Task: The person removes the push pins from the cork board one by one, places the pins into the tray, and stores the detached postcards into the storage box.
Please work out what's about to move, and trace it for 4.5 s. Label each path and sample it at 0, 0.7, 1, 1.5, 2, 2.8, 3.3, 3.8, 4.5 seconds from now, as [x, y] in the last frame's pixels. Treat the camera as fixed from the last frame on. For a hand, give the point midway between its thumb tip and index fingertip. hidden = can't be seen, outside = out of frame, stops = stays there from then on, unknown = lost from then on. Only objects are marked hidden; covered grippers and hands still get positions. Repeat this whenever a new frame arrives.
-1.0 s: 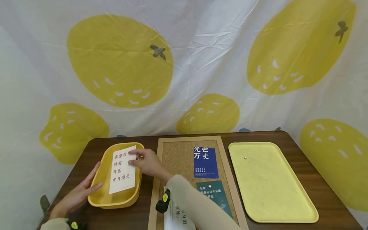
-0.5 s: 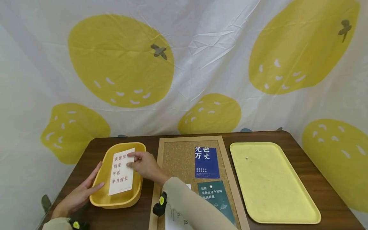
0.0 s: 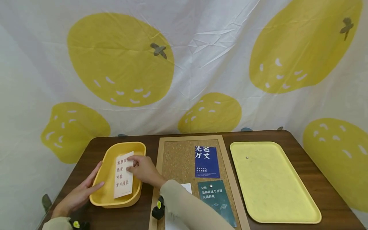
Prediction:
right hand: [132, 161] [132, 161] [132, 161] [132, 161] [132, 160] [133, 160] [136, 157] [152, 154] [176, 151]

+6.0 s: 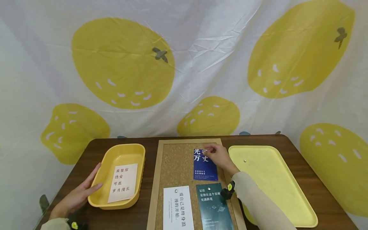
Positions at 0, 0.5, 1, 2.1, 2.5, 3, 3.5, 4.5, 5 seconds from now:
left hand: [110, 170] [110, 170] [109, 169] [107, 167] [109, 162] [113, 160] [129, 157] [164, 161] [186, 167]

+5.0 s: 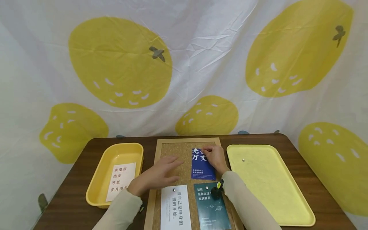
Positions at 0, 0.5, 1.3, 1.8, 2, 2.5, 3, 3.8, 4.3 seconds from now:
left hand: [184, 166] [196, 168] unknown

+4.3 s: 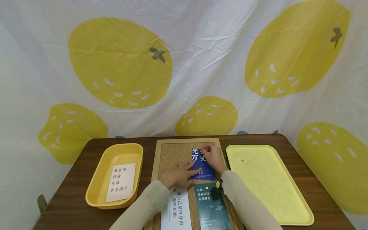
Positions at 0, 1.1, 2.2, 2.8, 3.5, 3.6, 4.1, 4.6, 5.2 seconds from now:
silver push pin: [202, 149] [206, 148] [219, 150] [229, 153] [238, 155] [239, 155] [242, 157] stops
right hand: [203, 148] [207, 145] [219, 148] [229, 150] [237, 152] [238, 152] [241, 154] stops

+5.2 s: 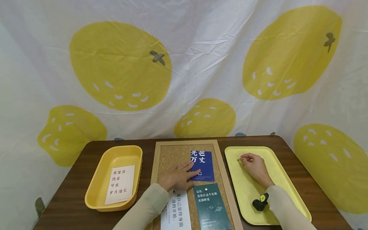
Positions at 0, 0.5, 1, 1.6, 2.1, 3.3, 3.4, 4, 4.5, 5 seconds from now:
right hand: [240, 156] [231, 154] [213, 153] [209, 152] [209, 152] [206, 152] [205, 153] stops

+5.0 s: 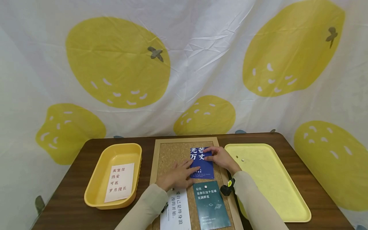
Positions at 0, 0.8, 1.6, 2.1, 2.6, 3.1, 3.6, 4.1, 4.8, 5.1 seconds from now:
left hand: [199, 170] [197, 167] [184, 162] [171, 159] [156, 158] [136, 161] [121, 163] [108, 163] [106, 169] [107, 170]

